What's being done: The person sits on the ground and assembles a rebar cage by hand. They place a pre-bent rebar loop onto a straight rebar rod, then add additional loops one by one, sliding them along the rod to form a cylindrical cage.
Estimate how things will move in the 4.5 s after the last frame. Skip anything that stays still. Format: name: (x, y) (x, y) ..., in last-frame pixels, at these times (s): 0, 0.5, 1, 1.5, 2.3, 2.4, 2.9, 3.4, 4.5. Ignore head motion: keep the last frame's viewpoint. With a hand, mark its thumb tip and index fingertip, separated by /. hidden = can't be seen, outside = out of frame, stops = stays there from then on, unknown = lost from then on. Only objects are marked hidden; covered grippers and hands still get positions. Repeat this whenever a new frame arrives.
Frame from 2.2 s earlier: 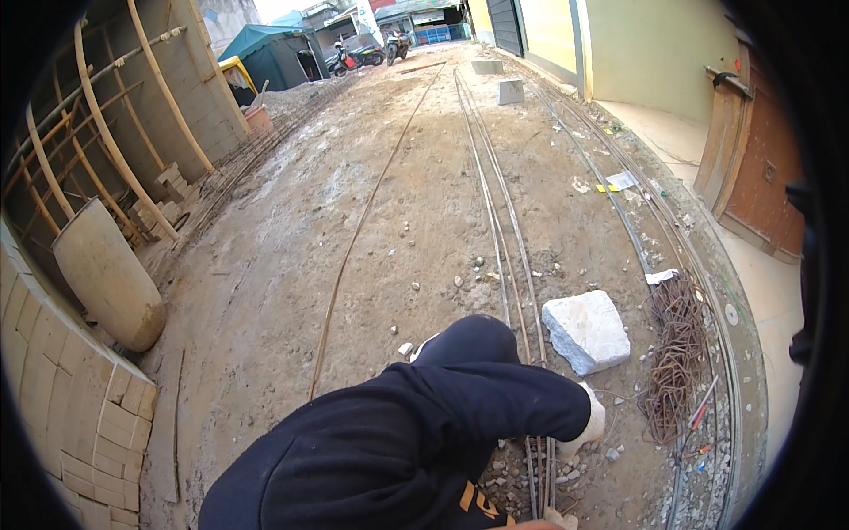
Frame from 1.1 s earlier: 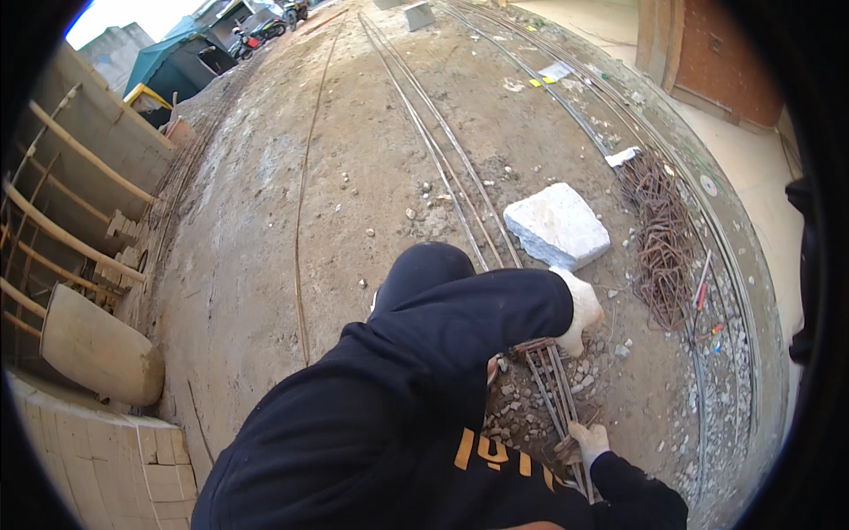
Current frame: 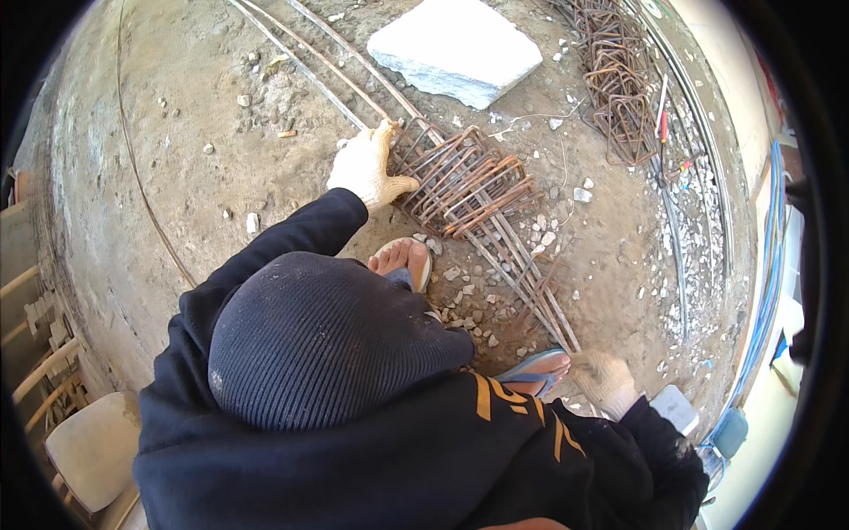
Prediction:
bunch of rusty rebar loops: (462, 183) (437, 181) (436, 178) (456, 190) (463, 186) (463, 186) (461, 190) (459, 188) (466, 185)
left hand: (407, 179)/(391, 124) (402, 156)/(405, 127) (416, 161)/(419, 125) (448, 199)/(440, 195) (449, 202)/(440, 212) (449, 205)/(440, 214) (448, 206)/(437, 201) (427, 187)/(429, 158) (470, 218)/(453, 226)
right hand: (573, 372)/(575, 357) (435, 191)/(438, 152) (440, 207)/(453, 158) (459, 224)/(466, 167) (469, 234)/(490, 187) (471, 235)/(490, 189) (472, 232)/(492, 190) (469, 233)/(491, 189) (485, 234)/(508, 203)

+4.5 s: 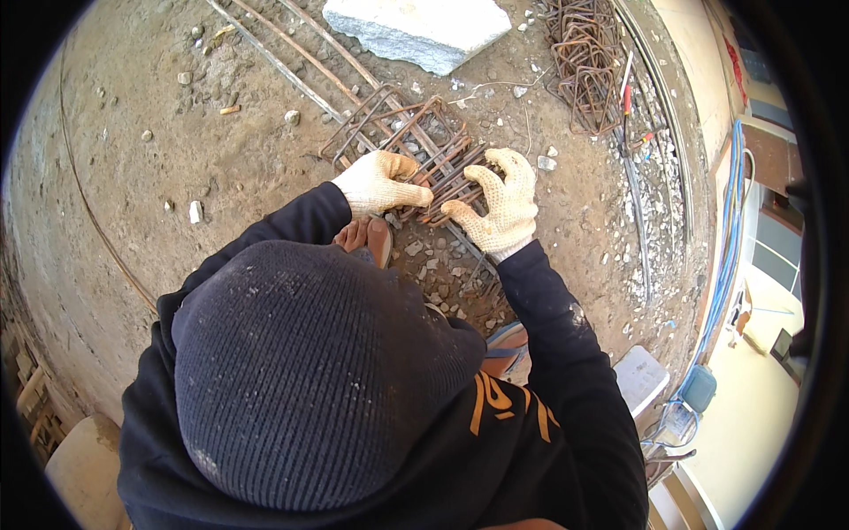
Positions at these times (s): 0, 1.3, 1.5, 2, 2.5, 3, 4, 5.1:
bunch of rusty rebar loops: (424, 155) (425, 156) (423, 157) (422, 150) (433, 155) (431, 155) (431, 156) (458, 169)
rusty rectangular rebar loop: hidden hidden hidden hidden hidden hidden (506, 265) (492, 250)
left hand: (433, 189)/(414, 198) (415, 179)/(412, 148) (422, 185)/(417, 147) (425, 200)/(441, 182) (439, 202)/(426, 200) (439, 201)/(422, 203) (433, 214)/(421, 172) (490, 276)/(465, 244)
right hand: (449, 205)/(474, 172) (447, 206)/(471, 170) (447, 206)/(469, 164) (454, 213)/(484, 168) (463, 221)/(492, 186) (461, 220)/(479, 191) (604, 314)/(609, 303) (580, 166)/(588, 151)

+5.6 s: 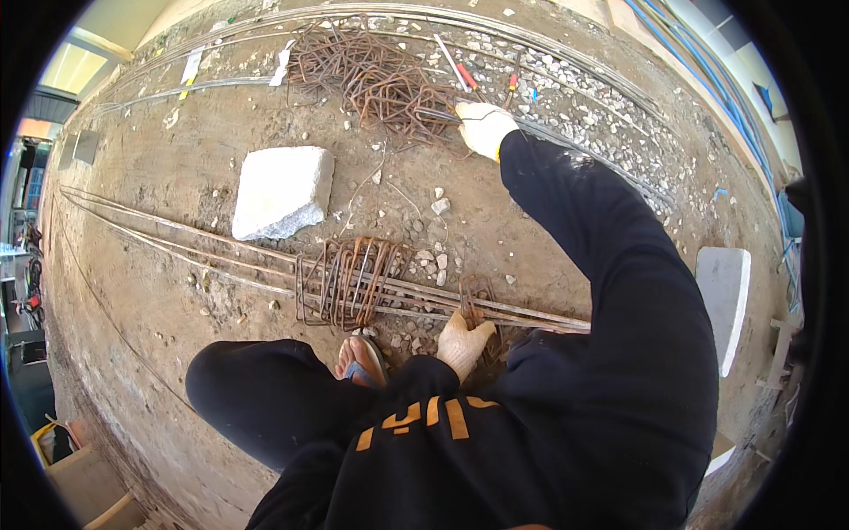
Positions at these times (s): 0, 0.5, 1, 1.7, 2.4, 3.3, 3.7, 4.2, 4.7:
rusty rectangular rebar loop: (474, 305) (462, 295) (486, 279) (446, 239) (479, 272) (484, 268) (500, 273) (503, 281) (505, 283)
rusty rectangular rebar loop: (448, 117) (580, 242) (547, 246) (533, 201) (546, 252) (554, 266) (560, 266) (552, 245) (552, 246)
rusty rectangular rebar loop: (451, 121) (577, 249) (547, 250) (535, 206) (551, 253) (559, 267) (563, 264) (547, 238) (549, 235)
left hand: (489, 324)/(477, 317) (475, 312)/(450, 317) (497, 266)/(490, 260) (451, 225)/(425, 201) (472, 257)/(466, 223) (483, 256)/(483, 227) (461, 233)/(494, 252) (489, 268)/(499, 272) (498, 265)/(510, 269)
right hand: (459, 115)/(460, 120) (597, 252)/(600, 251) (568, 271)/(559, 259) (552, 225)/(547, 210) (510, 277)/(488, 248) (515, 285)/(506, 283) (517, 290)/(510, 278) (556, 242)/(547, 233) (555, 233)/(549, 226)

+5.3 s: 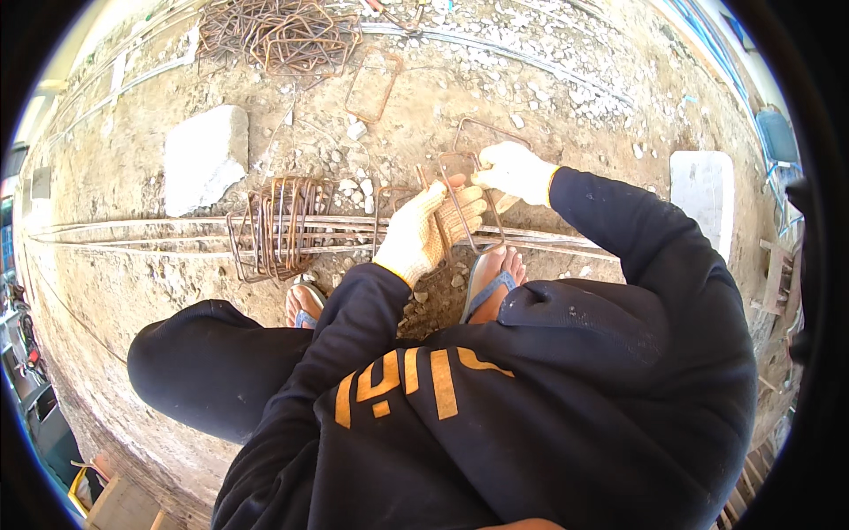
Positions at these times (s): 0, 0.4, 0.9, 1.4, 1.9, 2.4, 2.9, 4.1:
rusty rectangular rebar loop: (435, 212) (406, 206) (397, 203) (389, 198) (394, 182) (379, 182) (375, 187) hidden
rusty rectangular rebar loop: (471, 201) (452, 156) (405, 202) (397, 194) (401, 178) (386, 178) (382, 183) hidden
rusty rectangular rebar loop: (491, 140) (491, 140) (491, 140) (490, 141) (417, 117) (392, 173) (387, 178) hidden
rusty rectangular rebar loop: (373, 87) (373, 87) (373, 87) (373, 87) (373, 87) (388, 96) (406, 94) (389, 185)
left hand: (435, 183)/(461, 180) (409, 179)/(435, 178) (387, 165)/(416, 160) (390, 167)/(413, 164) (393, 164)/(412, 152) (384, 167)/(392, 151) (383, 167)/(387, 157) (381, 178)/(389, 163)
right hand: (474, 180)/(489, 176) (472, 140)/(469, 127) (504, 145)/(495, 127) (492, 130)/(492, 122) (415, 126)/(415, 125) (419, 97)/(419, 98) (433, 120)/(432, 108) (300, 43)/(278, 19)

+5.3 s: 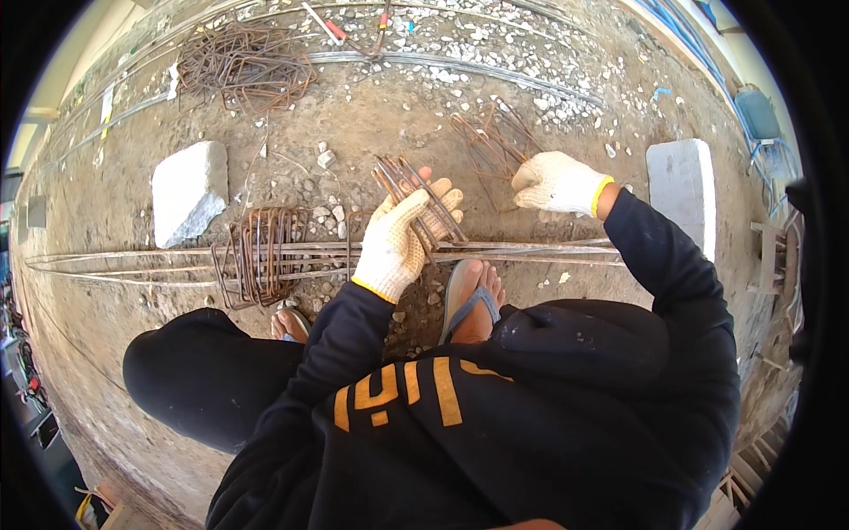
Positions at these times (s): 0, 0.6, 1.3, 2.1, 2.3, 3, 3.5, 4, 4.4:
rusty rectangular rebar loop: (511, 135) (517, 137) (497, 136) (534, 140) (514, 152) (417, 220) (419, 220) (413, 212) (430, 214)
rusty rectangular rebar loop: (494, 148) (496, 161) (494, 196) (494, 196) (494, 196) (502, 189) (507, 184) (540, 140) (449, 193)
tangled pair of rusty rebar loops: (480, 139) (486, 138) (483, 162) stops
left hand: (417, 192)/(424, 172) (412, 202)/(416, 176) (407, 202)/(413, 175) (363, 215)/(377, 194) (362, 212)/(378, 193) (406, 217)/(418, 198) (403, 206)/(415, 193) (372, 183)/(408, 182) (359, 176)/(411, 177)
right hand: (524, 197)/(525, 188) (510, 195)/(526, 191) (524, 138)/(518, 117) (555, 143)/(544, 126) (588, 98)/(571, 86) (435, 171)/(397, 173) (501, 178)/(516, 180) (555, 168)/(555, 163) (491, 226)/(475, 224)

